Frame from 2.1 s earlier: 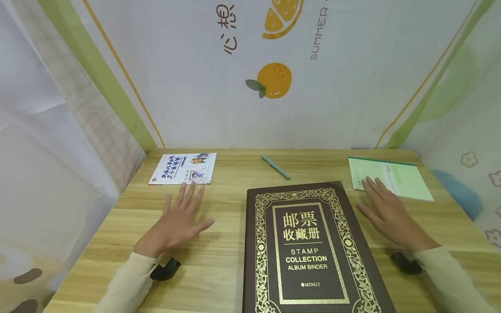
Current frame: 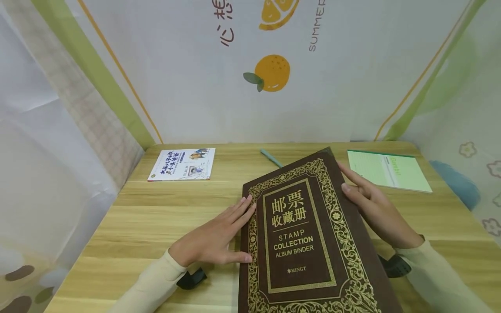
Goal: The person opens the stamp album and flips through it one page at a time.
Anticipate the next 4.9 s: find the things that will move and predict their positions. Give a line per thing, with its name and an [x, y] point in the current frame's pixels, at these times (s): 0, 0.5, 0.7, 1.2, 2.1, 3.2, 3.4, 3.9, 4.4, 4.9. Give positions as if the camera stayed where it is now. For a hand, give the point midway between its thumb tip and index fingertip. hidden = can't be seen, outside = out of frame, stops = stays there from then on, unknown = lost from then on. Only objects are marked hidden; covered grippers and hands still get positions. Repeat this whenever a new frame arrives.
brown stamp album binder: [301, 235] [284, 231] [274, 228] [252, 229] [236, 239] [225, 247] [223, 248] [231, 252] [235, 254] [240, 256]
left hand: [253, 232] [246, 231] [243, 231] [235, 225] [239, 152] [188, 162] [178, 166] [170, 189] [180, 221] [191, 233]
right hand: [343, 174] [315, 156] [299, 153] [255, 174] [241, 218] [313, 229] [318, 229] [329, 228] unknown

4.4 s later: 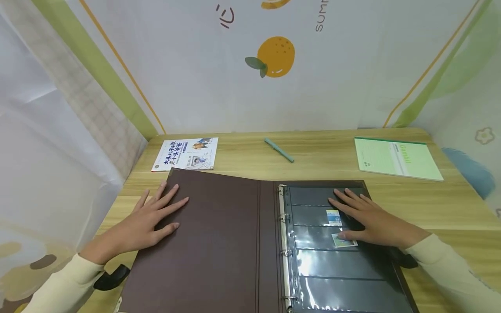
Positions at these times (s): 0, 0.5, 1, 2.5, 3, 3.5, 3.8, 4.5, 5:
brown stamp album binder: [239, 245] [244, 247] [253, 242] stops
left hand: [182, 213] [194, 225] [236, 254] stops

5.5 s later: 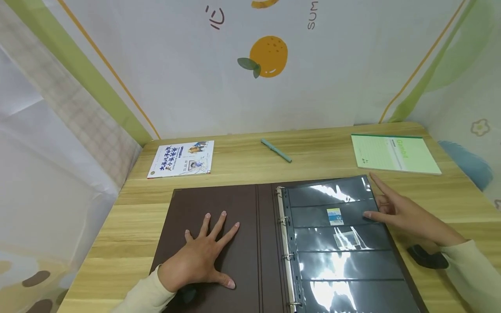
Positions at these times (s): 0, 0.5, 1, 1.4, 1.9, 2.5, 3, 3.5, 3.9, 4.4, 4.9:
black album page with two blue stamps: [343, 245] [345, 244] [345, 238] [343, 234] [337, 232] [301, 232] [265, 232] [249, 238] [245, 242] stops
right hand: [370, 193] [372, 200] [372, 181] [363, 172] [350, 164] [303, 214] [285, 231] [277, 234] [275, 235] [274, 235] [320, 212]

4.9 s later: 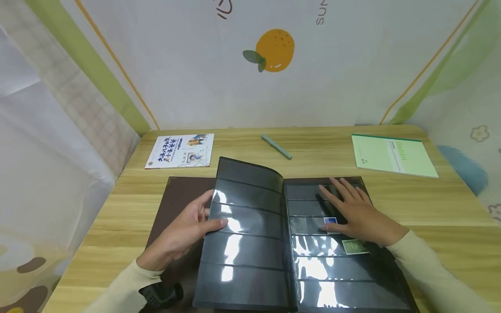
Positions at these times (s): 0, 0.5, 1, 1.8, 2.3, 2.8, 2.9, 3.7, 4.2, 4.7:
black album page with two blue stamps: [246, 237] [243, 236] [231, 237] [232, 239] [235, 241] [242, 240] stops
black album page with blue and green stamps: [338, 244] [338, 244] [338, 244] [338, 244] [338, 244] [338, 244] [338, 244] [338, 244] [346, 241] [349, 240]
left hand: [219, 205] [213, 209] [198, 213] [200, 220] [202, 219] [237, 229] [239, 234] [241, 244] stops
right hand: [320, 210] [330, 211] [332, 212] [332, 211] [332, 211] [342, 198] [346, 196] [348, 197] [350, 197] [355, 191]

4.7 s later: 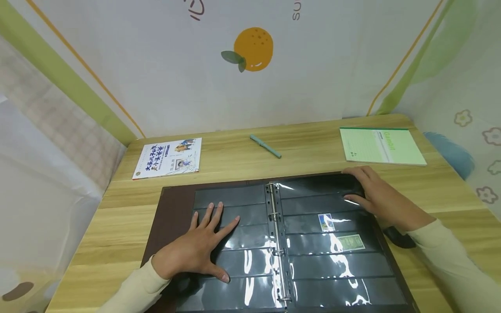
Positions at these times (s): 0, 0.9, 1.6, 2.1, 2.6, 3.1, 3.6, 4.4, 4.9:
black album page with blue and green stamps: [334, 242] [336, 239] [336, 238] [339, 233] [339, 227] [334, 226] [323, 226] [307, 227] [296, 227]
right hand: [345, 186] [363, 195] [374, 207] [375, 190] [368, 180] [356, 172] [342, 167] [318, 174] [304, 196]

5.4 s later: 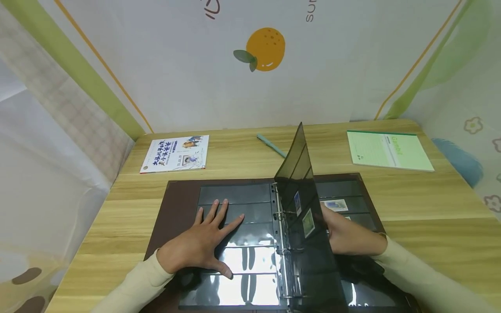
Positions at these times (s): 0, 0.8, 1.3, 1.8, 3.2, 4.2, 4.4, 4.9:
black album page with blue and green stamps: [304, 226] [269, 228] [241, 238] [238, 237] [227, 237] [232, 240] stops
left hand: [237, 246] [241, 218] [224, 216] [229, 219] [204, 218] [208, 215] [226, 229] [236, 242]
right hand: [301, 221] [285, 220] [268, 231] [270, 229] [323, 217] [325, 215] [334, 201] [345, 197]

